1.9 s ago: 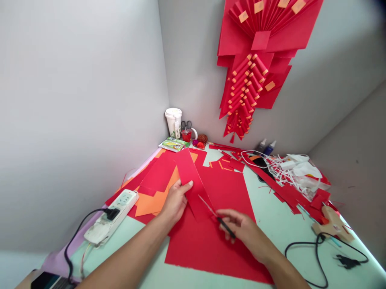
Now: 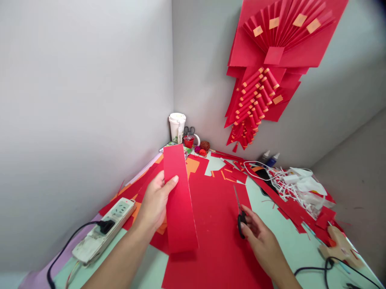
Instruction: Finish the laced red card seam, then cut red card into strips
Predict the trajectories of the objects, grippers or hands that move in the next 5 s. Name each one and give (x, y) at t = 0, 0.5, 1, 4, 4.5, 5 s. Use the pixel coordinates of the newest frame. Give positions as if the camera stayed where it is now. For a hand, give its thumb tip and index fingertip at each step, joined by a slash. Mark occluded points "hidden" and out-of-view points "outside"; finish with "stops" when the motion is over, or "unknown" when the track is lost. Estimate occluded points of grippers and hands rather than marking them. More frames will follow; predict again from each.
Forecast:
red card strip: (179, 197) (170, 182) (173, 183) stops
black-handled scissors: (240, 214) (264, 215) (269, 214) stops
large red card sheet: (215, 229) (215, 229) (215, 229) (214, 255) (219, 261) (221, 268)
left hand: (181, 175)/(181, 168) (178, 162)/(174, 158) (203, 288)/(198, 221) (179, 255)/(174, 239) unknown
right hand: (242, 222)/(241, 207) (272, 221)/(268, 209) (262, 241)/(259, 222) (263, 253)/(257, 250) outside (282, 287)/(275, 277)

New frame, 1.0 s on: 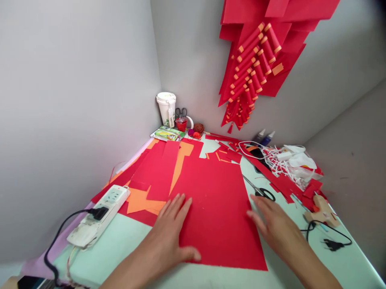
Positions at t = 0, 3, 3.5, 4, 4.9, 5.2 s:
large red card sheet: (214, 205) (209, 229) (213, 234) (215, 239) (210, 225) (210, 225)
left hand: (199, 258)/(192, 201) (174, 233)/(169, 220) unknown
right hand: (252, 213)/(250, 198) (253, 224)/(248, 221) (279, 259)/(274, 252) (268, 250)/(263, 241) (249, 226)/(257, 216) (250, 226)/(250, 214)

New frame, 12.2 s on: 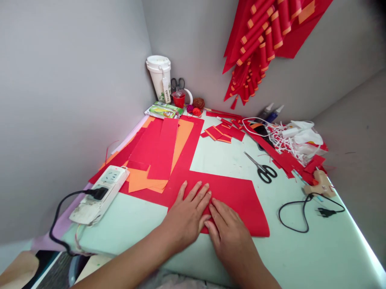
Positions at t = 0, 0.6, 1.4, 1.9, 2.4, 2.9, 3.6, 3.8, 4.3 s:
left hand: (208, 213)/(212, 195) (193, 212)/(200, 192) (184, 262)/(187, 228) (178, 223)/(195, 204) (190, 208)/(195, 189) (191, 208)/(195, 188) stops
right hand: (211, 220)/(208, 206) (214, 223)/(210, 206) (212, 224)/(210, 208) (212, 226)/(210, 208) (196, 251)/(190, 236) (211, 249)/(201, 236) (231, 248)/(218, 238) (243, 252)/(226, 240) (258, 255)/(242, 242)

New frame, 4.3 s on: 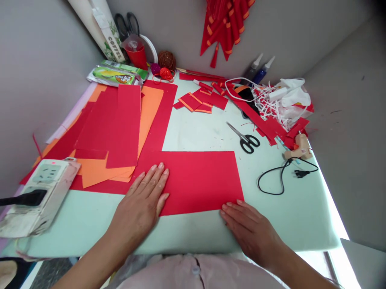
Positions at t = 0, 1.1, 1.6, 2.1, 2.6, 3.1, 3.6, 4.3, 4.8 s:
large red card sheet: (188, 182) (191, 180) (191, 183) (192, 185) (189, 185) (190, 182) (189, 184) (205, 190) (242, 163)
left hand: (166, 195)/(168, 172) (216, 252)/(217, 212) (172, 249)/(173, 217) (169, 249)/(171, 222) (166, 245)/(164, 218) (162, 237)/(164, 216) (140, 236)/(140, 220) (162, 238)/(161, 219) (133, 228)/(130, 166)
right hand: (234, 225)/(220, 217) (234, 223)/(226, 211) (236, 223)/(227, 211) (196, 242)/(186, 226) (178, 238)/(167, 227) (213, 226)/(199, 218) (233, 222)/(225, 209) (214, 217)/(207, 203) (286, 190)/(269, 171)

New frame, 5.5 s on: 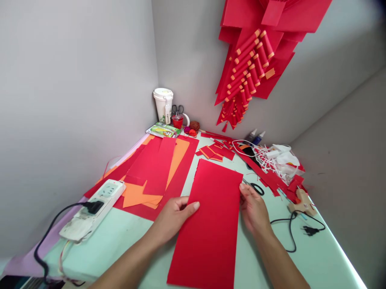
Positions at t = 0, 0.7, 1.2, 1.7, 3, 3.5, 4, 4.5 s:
large red card sheet: (210, 218) (215, 219) (209, 224) (202, 214) (194, 183) (198, 170) (188, 207) (186, 206)
left hand: (201, 203)/(203, 210) (207, 209)/(206, 219) (198, 197)/(199, 211) (189, 188)/(192, 194) unknown
right hand: (241, 186)/(238, 186) (250, 186)/(251, 193) (245, 186)/(245, 197) (232, 191)/(233, 207) (221, 207)/(226, 222) (228, 201)/(224, 202) (230, 247)/(214, 232) (249, 191)/(252, 183)

